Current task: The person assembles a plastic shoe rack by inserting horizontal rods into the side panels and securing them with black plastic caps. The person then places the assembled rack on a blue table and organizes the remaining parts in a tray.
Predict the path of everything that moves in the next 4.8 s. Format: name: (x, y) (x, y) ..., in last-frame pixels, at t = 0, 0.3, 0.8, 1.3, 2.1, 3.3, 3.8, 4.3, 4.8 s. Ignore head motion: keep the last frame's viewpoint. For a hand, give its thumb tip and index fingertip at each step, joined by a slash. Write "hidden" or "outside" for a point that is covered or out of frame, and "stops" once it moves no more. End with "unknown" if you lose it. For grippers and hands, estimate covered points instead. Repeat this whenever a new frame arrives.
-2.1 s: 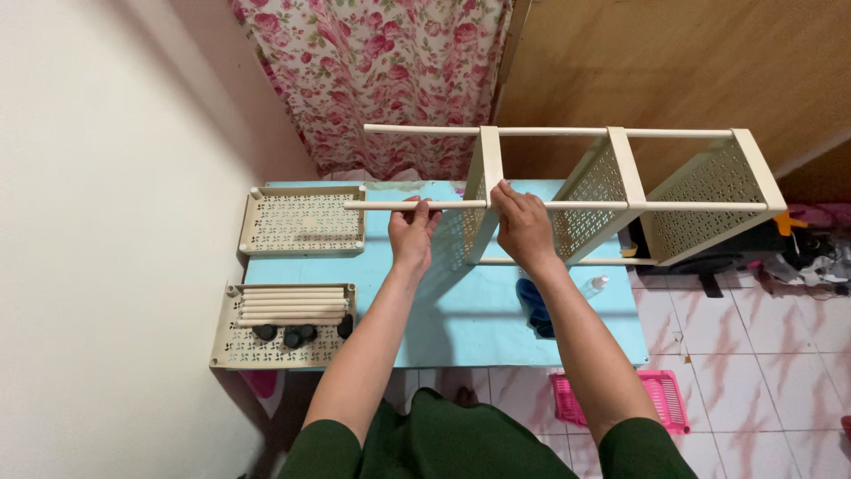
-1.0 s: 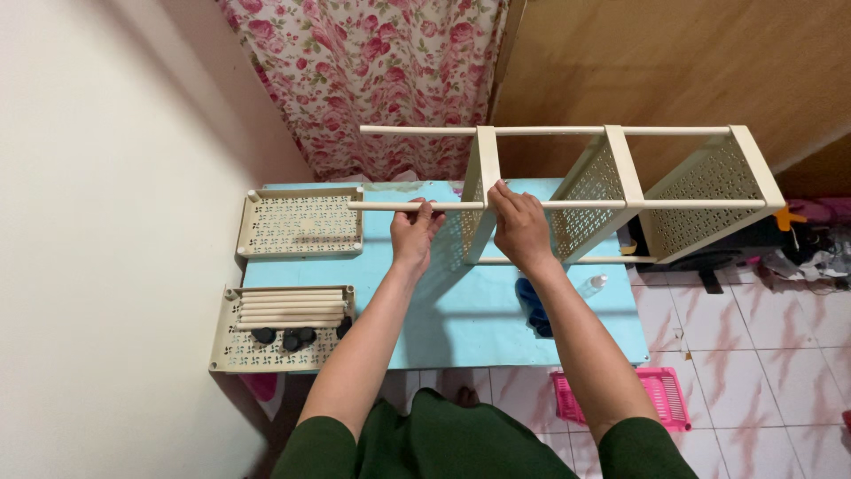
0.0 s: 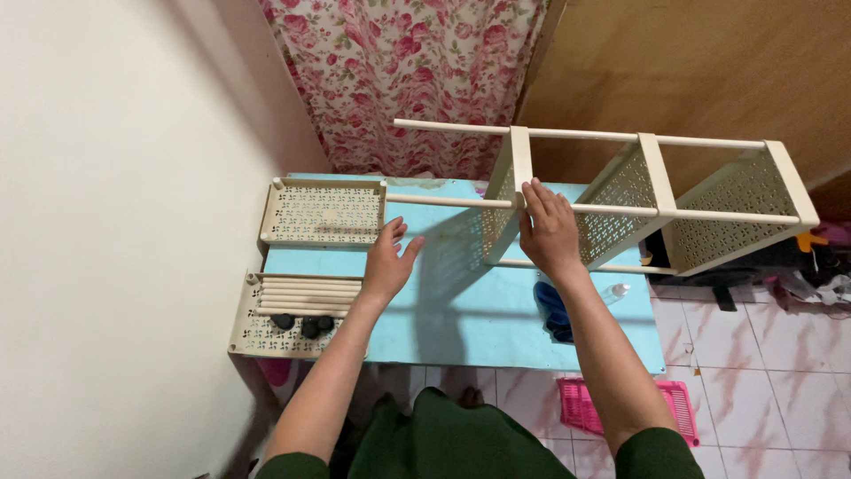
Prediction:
beige plastic rod: (306, 311) (306, 311) (306, 311) (309, 303) (309, 301) (446, 258) stops
left hand: (422, 240)/(400, 218) (362, 275)/(343, 241) (315, 314)/(312, 299) (342, 310)/(344, 307) (334, 304)/(339, 296) (442, 261)/(447, 258) stops
right hand: (524, 211)/(526, 185) (495, 233)/(495, 204) (412, 312)/(408, 296) (361, 313)/(361, 311) (369, 303)/(365, 296) (521, 268)/(517, 254) (520, 264)/(516, 257) (519, 260)/(515, 257) (518, 257)/(513, 255)

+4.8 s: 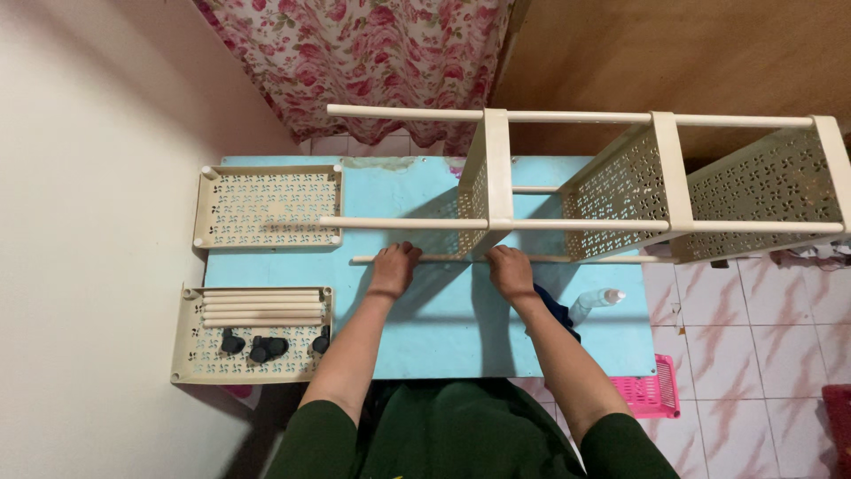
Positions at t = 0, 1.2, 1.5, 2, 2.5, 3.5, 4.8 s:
beige plastic shoe rack: (645, 193) (642, 197) (630, 201) (634, 185) (643, 189) (629, 185) (619, 196)
beige plastic rod: (412, 258) (416, 260) (414, 261) (427, 267) stops
left hand: (410, 260)/(419, 256) (415, 262)/(421, 258) (438, 271)/(433, 246) (474, 242)/(474, 228) (482, 236)/(483, 231) (507, 146)/(505, 141) (496, 178)/(478, 158)
right hand: (491, 257)/(485, 254) (492, 260)/(491, 260) (506, 264)/(506, 250) (623, 252)/(650, 243) (631, 237)/(649, 227) (636, 141)/(653, 140) (627, 159)/(652, 135)

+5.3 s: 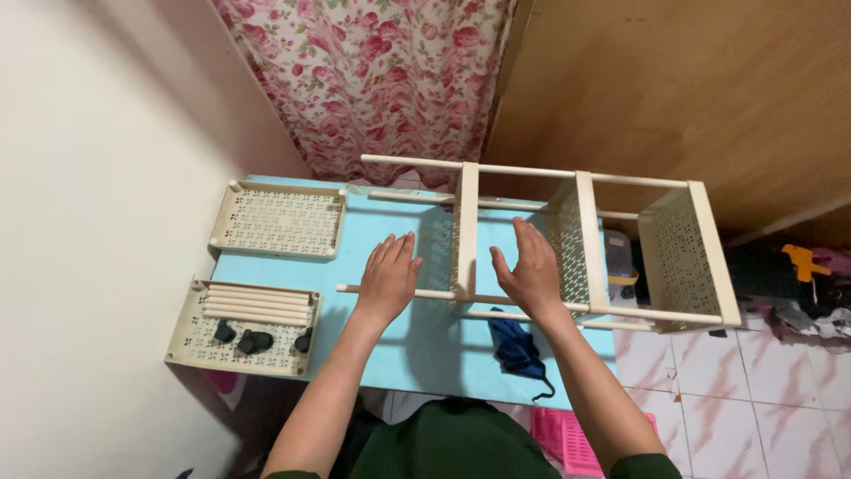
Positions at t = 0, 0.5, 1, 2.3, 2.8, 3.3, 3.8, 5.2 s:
beige plastic rod: (254, 318) (254, 318) (259, 321) (324, 332) (388, 314) stops
left hand: (417, 260)/(410, 235) (295, 292)/(292, 269) (272, 333)/(282, 324) (348, 336)/(362, 326) (407, 319)/(414, 315) (410, 317)/(416, 313) (413, 317)/(420, 313) (420, 312)/(425, 310)
right hand: (495, 250)/(517, 219) (360, 299)/(378, 270) (294, 340)/(294, 320) (409, 326)/(409, 309) (446, 297)/(444, 279) stops

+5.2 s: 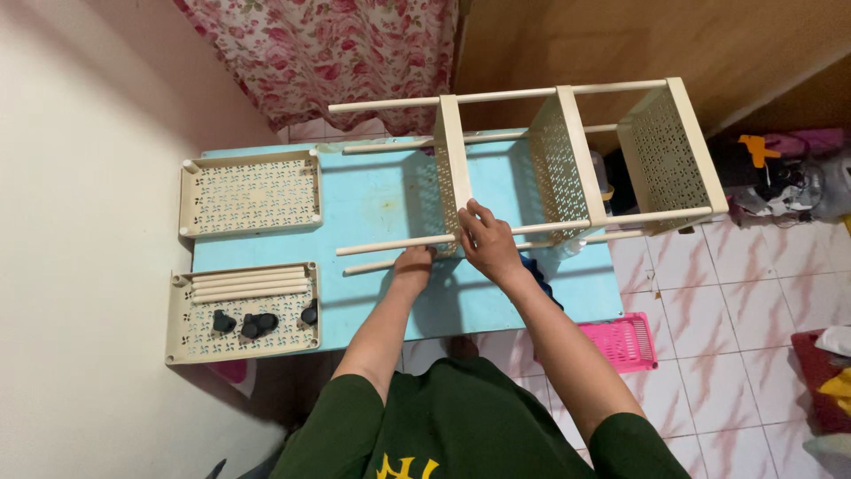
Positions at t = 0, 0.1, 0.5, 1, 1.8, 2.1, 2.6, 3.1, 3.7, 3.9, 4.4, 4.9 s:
beige plastic rod: (250, 294) (250, 294) (250, 294) (250, 294) (250, 294) (250, 294) (250, 294) (250, 294) (232, 292) (234, 232) (244, 230) (225, 230)
left hand: (428, 257)/(432, 255) (427, 259)/(431, 256) (430, 258)/(434, 255) (436, 257)/(438, 253) (344, 295)/(340, 279) (275, 321)/(265, 304) (214, 322)/(199, 308) (219, 310)/(202, 291) (183, 290)/(178, 275) (193, 247)/(187, 227) (213, 249)/(213, 239) (201, 281)/(200, 269)
right hand: (462, 232)/(461, 212) (463, 232)/(461, 211) (462, 231)/(461, 211) (462, 233)/(460, 212) (460, 226)/(462, 211) (428, 238)/(431, 219) (308, 310)/(305, 292) (308, 311)/(318, 292) (288, 283)/(301, 258) (290, 242)/(302, 218) (294, 245)/(303, 228) (290, 272)/(298, 261)

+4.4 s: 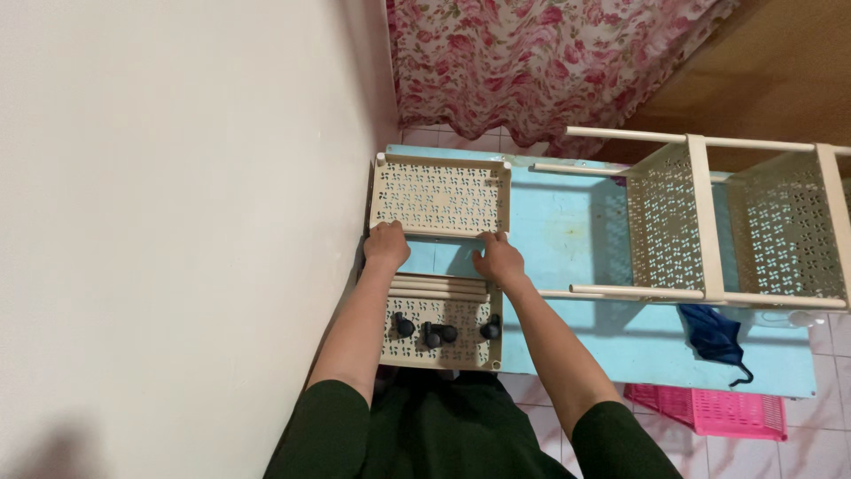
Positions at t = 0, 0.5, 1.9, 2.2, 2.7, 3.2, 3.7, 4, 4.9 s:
beige plastic rod: (437, 294) (437, 295) (441, 234) (442, 224) (441, 226) stops
beige plastic rod: (437, 286) (437, 286) (437, 286) (437, 286) (437, 286) (430, 298) (427, 295) (427, 292) (444, 222)
left hand: (399, 244)/(395, 231) (396, 276)/(392, 262) (391, 233)/(385, 216) (397, 236)/(392, 210) (398, 239)/(393, 214) (399, 287)/(387, 278) (391, 308)/(373, 284) (387, 302)/(374, 283) (398, 241)/(396, 211)
right hand: (476, 254)/(483, 237) (478, 282)/(482, 271) (480, 250)/(495, 228) (481, 248)/(489, 226) (478, 251)/(490, 227) (473, 297)/(481, 277) (469, 308)/(482, 280) (468, 309)/(480, 293) (481, 255)/(496, 225)

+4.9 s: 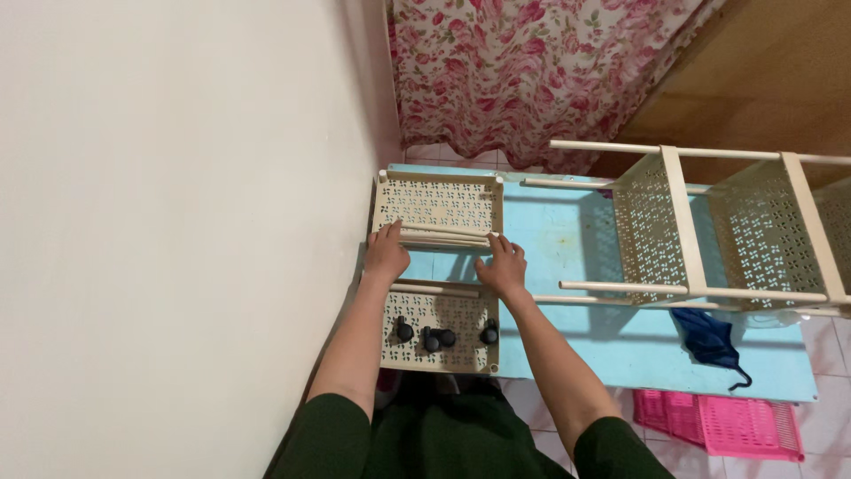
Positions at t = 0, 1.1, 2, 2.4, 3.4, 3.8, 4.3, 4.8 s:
beige plastic rod: (432, 289) (432, 289) (433, 295) (437, 281) (444, 226) (444, 228) (438, 222) (438, 222)
left hand: (398, 249)/(397, 221) (401, 252)/(397, 224) (393, 303)/(398, 287) (393, 287)/(396, 274) (407, 234)/(408, 216) (410, 240)/(408, 221) (398, 282)/(394, 261) (386, 348)/(375, 325)
right hand: (478, 263)/(491, 234) (475, 261)/(488, 234) (473, 309)/(472, 300) (481, 288)/(480, 280) (483, 242)/(485, 229) (478, 244)/(482, 231) (493, 287)/(495, 269) (494, 339)/(498, 324)

